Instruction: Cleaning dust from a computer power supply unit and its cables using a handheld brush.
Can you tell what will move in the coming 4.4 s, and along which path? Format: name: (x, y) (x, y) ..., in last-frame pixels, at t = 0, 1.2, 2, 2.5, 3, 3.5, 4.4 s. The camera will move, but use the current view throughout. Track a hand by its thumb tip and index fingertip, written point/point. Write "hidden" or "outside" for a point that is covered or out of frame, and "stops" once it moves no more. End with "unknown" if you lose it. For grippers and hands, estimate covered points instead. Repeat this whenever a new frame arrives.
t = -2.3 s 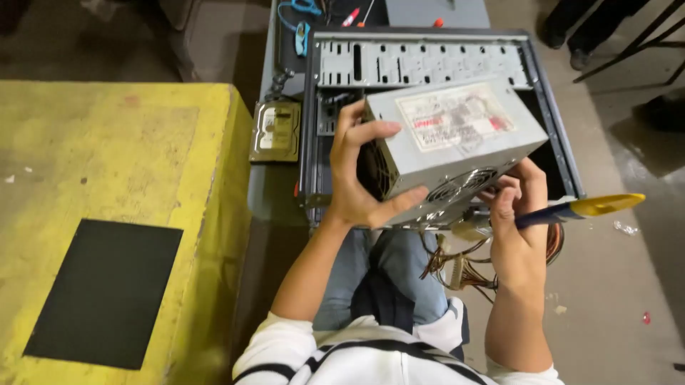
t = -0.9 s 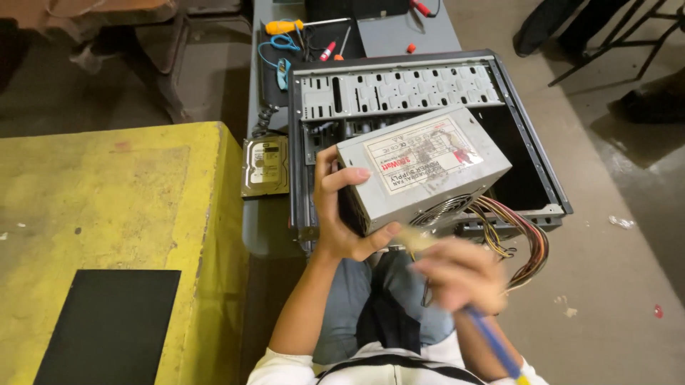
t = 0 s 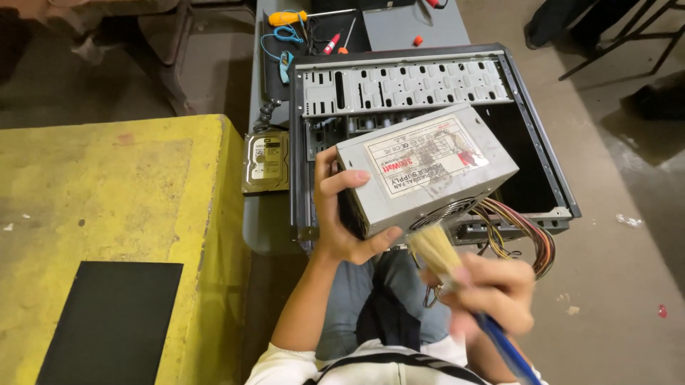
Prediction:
gray power supply unit with cables: (424, 173) (415, 177) (426, 183) (431, 189) (417, 188) (416, 189) (497, 200)
blue and yellow handled paintbrush: (482, 317) (523, 314) (573, 248) (607, 90) (577, 92) (623, 234) (583, 293)
left hand: (395, 232)/(365, 180) (388, 232)/(357, 184) (407, 246)/(376, 199) (403, 252)/(375, 204) (391, 250)/(360, 202) (377, 250)/(344, 193) (448, 213)/(459, 131)
right hand: (457, 333)/(452, 295) (480, 275)/(512, 285) (482, 260)/(508, 249) (511, 143)/(550, 131) (513, 154)/(517, 141) (556, 210)/(570, 203) (546, 210)/(554, 179)

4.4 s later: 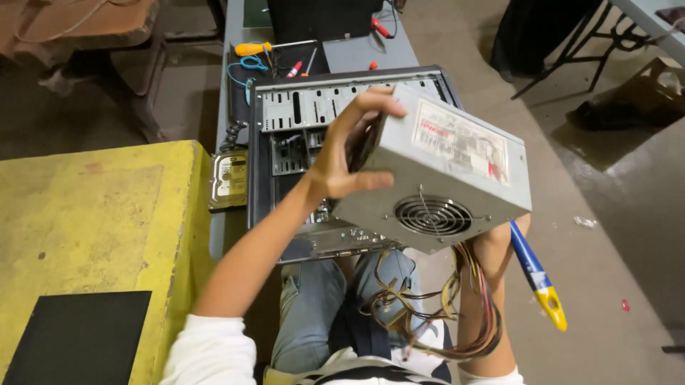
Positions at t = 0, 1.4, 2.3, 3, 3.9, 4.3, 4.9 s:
gray power supply unit with cables: (441, 173) (412, 149) (397, 148) (396, 150) (398, 155) stops
blue and yellow handled paintbrush: (524, 253) (450, 245) (450, 266) (477, 264) (481, 260) (495, 266) (519, 245)
left hand: (395, 184)/(399, 111) (373, 104)/(400, 82) (356, 100)/(384, 80) (354, 103)/(382, 82) (357, 108)/(379, 85) stops
right hand: (486, 181)/(493, 156) (440, 190)/(475, 163) (418, 243)/(426, 240) (443, 237)/(451, 239) (460, 225)/(469, 233) (460, 231)/(466, 230) (499, 187)/(504, 203)

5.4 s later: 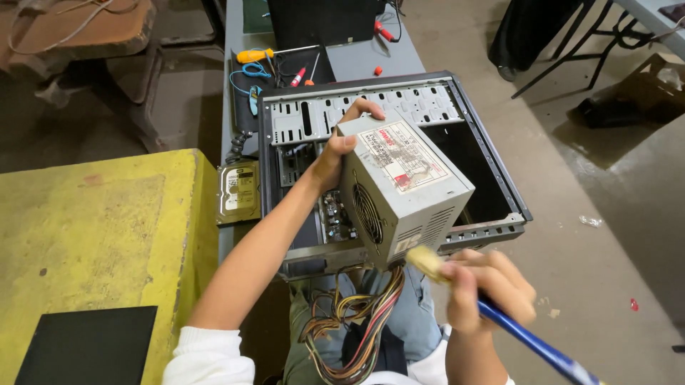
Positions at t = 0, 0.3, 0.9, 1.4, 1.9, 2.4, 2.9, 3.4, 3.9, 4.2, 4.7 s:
blue and yellow handled paintbrush: (498, 317) (469, 308) (491, 290) (438, 323) (511, 310) (460, 330) (482, 308) (524, 303) (538, 270) (523, 270) (543, 284)
right hand: (457, 268)/(451, 262) (433, 256)/(437, 255) (463, 248)/(472, 244) (405, 288)/(410, 298) (470, 267)/(464, 256) (397, 298)/(401, 311) (463, 276)/(446, 261) (497, 271)/(480, 258) (494, 210)/(482, 207) (478, 222)/(463, 228) (510, 218)/(497, 223)

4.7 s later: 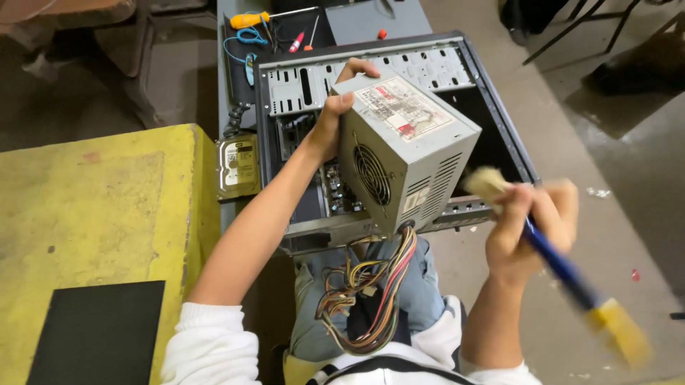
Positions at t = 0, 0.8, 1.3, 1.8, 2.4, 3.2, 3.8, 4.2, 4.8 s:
blue and yellow handled paintbrush: (551, 257) (517, 270) (502, 273) (494, 296) (500, 269) (515, 265) (507, 287) (516, 283) (506, 269)
right hand: (518, 188)/(504, 194) (488, 228)/(466, 228) (456, 235)/(444, 236) (444, 258)/(434, 252) (470, 225)/(461, 224) (481, 220)/(469, 216) (484, 249)/(458, 245) (477, 253)/(467, 243) (459, 239)/(450, 224)

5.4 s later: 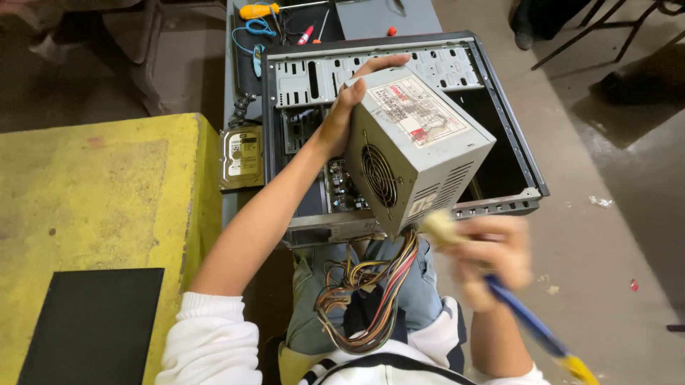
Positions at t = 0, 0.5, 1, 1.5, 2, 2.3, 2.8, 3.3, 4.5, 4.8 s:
blue and yellow handled paintbrush: (508, 298) (532, 260) (541, 286) (524, 265) (567, 265) (561, 240) (563, 251) (544, 277) (504, 269) (493, 287)
right hand: (457, 257)/(451, 247) (483, 217)/(487, 215) (500, 232)/(513, 237) (472, 213)/(479, 216) (533, 195)/(536, 203) (502, 193)/(505, 189) (520, 193)/(522, 191) (493, 240)/(490, 231) (465, 220)/(455, 224) (448, 231)/(440, 250)

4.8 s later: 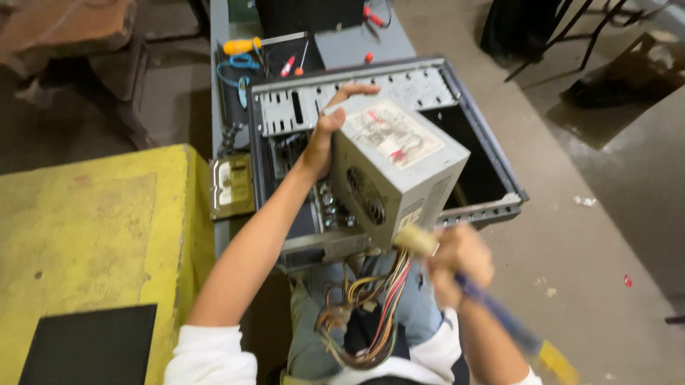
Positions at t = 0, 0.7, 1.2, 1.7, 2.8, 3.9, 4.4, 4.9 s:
gray power supply unit with cables: (395, 173) (389, 177) (397, 185) (411, 189) (338, 58) (363, 85) (404, 195) (401, 215)
blue and yellow handled paintbrush: (482, 298) (480, 305) (481, 325) (458, 236) outside hidden (476, 126) (645, 364)
left hand: (347, 111)/(383, 87) (338, 112)/(375, 91) (349, 133)/(380, 100) (355, 149)/(379, 106) (295, 15)/outside (334, 73)/(285, 17) (375, 192)/(342, 149) (367, 199)/(339, 164)
right hand: (434, 246)/(428, 265) (425, 268)/(419, 273) (435, 300)/(423, 296) (407, 240)/(462, 185) (386, 51)/(366, 21) (404, 86)/(392, 44) (449, 197)/(434, 151) outside/(631, 324)

